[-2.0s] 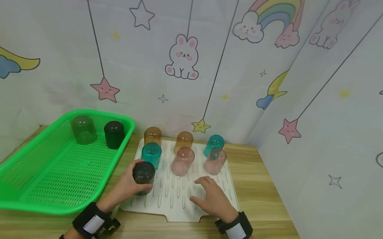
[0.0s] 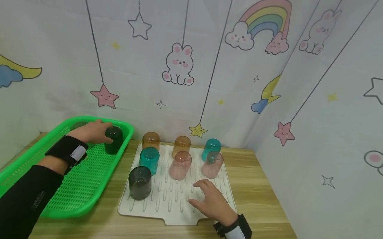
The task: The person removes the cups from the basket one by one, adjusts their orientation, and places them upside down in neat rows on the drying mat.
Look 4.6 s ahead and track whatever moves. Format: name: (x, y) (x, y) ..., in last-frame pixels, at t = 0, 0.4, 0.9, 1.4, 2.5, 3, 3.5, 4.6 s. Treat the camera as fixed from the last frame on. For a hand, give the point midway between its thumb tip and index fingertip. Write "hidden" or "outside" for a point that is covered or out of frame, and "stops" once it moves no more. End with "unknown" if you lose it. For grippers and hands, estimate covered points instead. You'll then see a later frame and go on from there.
dark gray translucent cup: (114, 140) (113, 140) (113, 142) (112, 144) (102, 151) (108, 156) (123, 168) (172, 204)
left hand: (112, 134) (110, 135) (116, 136) (116, 141) (107, 147) (111, 153) (127, 165) (176, 202)

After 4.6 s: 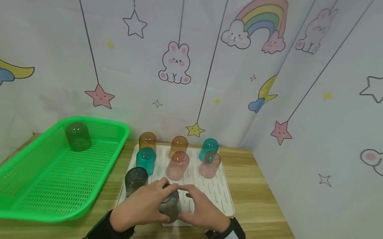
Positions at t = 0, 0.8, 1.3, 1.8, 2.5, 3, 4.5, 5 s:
dark gray translucent cup: (169, 204) (178, 193) (179, 193) (185, 196) (184, 192) (176, 189) stops
left hand: (173, 202) (181, 188) (181, 190) (186, 194) (139, 185) (125, 182) (104, 155) (93, 139)
right hand: (174, 199) (173, 194) (179, 191) (177, 192) (178, 185) (172, 180) (218, 172) (217, 172)

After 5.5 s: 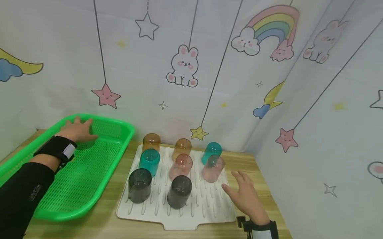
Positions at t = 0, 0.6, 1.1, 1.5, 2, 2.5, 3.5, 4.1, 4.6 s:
pale pink translucent cup: (84, 134) (85, 135) (87, 140) (86, 146) (83, 149) (89, 151) (130, 173) (160, 202) (178, 209)
left hand: (93, 128) (90, 129) (91, 133) (92, 138) (91, 144) (94, 145) (132, 168) (161, 196) (177, 208)

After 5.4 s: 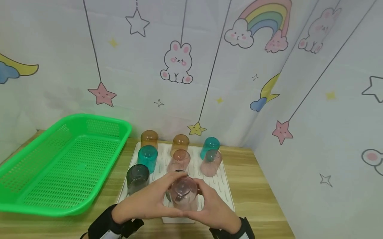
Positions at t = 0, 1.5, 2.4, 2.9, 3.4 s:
pale pink translucent cup: (183, 193) (190, 193) (216, 185) stops
left hand: (184, 191) (189, 195) (156, 193) (134, 173) (131, 173)
right hand: (180, 194) (188, 188) (209, 176) stops

